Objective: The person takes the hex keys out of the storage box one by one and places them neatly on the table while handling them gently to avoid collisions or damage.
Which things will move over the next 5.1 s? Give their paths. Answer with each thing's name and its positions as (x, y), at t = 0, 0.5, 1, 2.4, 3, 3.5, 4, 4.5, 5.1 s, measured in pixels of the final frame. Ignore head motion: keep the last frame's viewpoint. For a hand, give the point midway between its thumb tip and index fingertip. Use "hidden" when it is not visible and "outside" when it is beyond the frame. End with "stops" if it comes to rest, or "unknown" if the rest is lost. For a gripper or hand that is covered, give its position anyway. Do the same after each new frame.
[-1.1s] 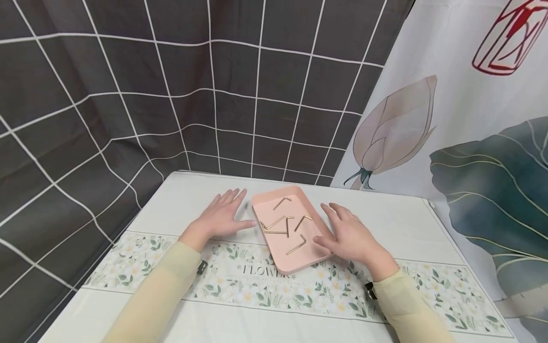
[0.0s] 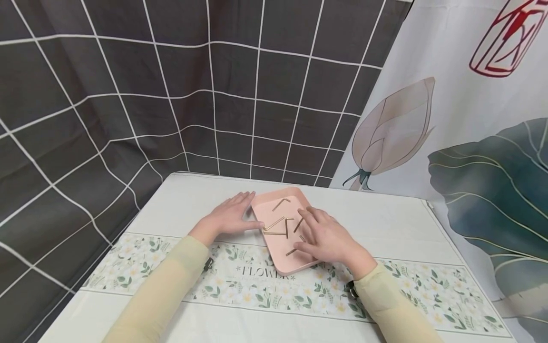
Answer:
right hand: (301, 226) (294, 227) (291, 231) (299, 251) (300, 255) (300, 257) (299, 258) (299, 257) (297, 252)

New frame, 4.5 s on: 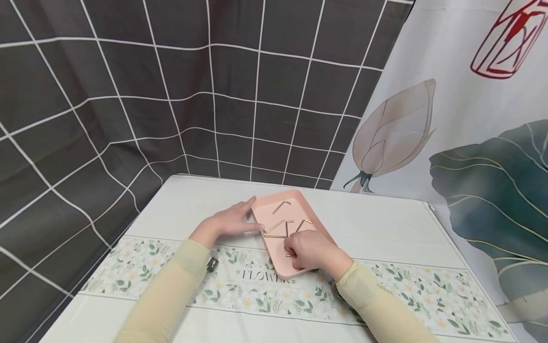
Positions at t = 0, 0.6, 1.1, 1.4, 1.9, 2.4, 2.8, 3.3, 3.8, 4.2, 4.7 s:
gold L-shaped hex key: (289, 252) (289, 248) (290, 245) (291, 243) (298, 238) (308, 233) (314, 230) (322, 227) (326, 225) stops
right hand: (300, 260) (298, 255) (295, 248) (297, 247) (305, 243) (315, 237) (320, 233) (328, 229) (334, 228) stops

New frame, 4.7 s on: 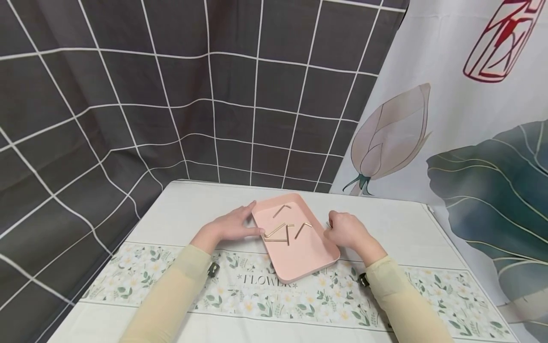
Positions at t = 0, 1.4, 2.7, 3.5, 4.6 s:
gold L-shaped hex key: (329, 226) (340, 222) (345, 223) stops
right hand: (336, 230) (347, 229) (352, 230) (354, 231) (353, 235)

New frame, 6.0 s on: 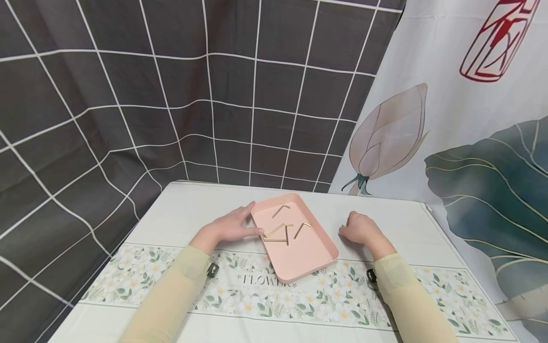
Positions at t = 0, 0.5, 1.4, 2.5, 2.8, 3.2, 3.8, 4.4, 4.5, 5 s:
gold L-shaped hex key: (343, 226) hidden hidden hidden hidden hidden hidden hidden hidden (352, 236)
right hand: (351, 231) (349, 224) (342, 223) (339, 227) (337, 229) (332, 229) (327, 227) (322, 228) (320, 229) (313, 230)

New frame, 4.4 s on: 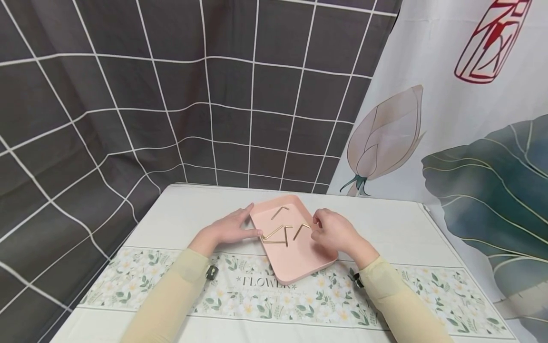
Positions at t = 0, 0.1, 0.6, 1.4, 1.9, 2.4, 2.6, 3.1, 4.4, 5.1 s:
right hand: (320, 229) (319, 230) (312, 231) (305, 234) (302, 237) (301, 237) (300, 238) (304, 237) (304, 233) (303, 239)

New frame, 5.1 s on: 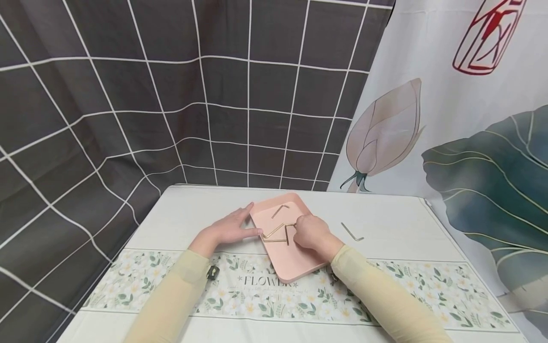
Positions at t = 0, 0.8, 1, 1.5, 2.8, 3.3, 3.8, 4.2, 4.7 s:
gold L-shaped hex key: (294, 226) (296, 225) (298, 224) (304, 219) (329, 216) (338, 216) (343, 214) (348, 215) (354, 216)
right hand: (304, 237) (306, 238) (307, 235) (313, 228) (339, 225) (347, 225) (352, 224) (357, 226) (365, 227)

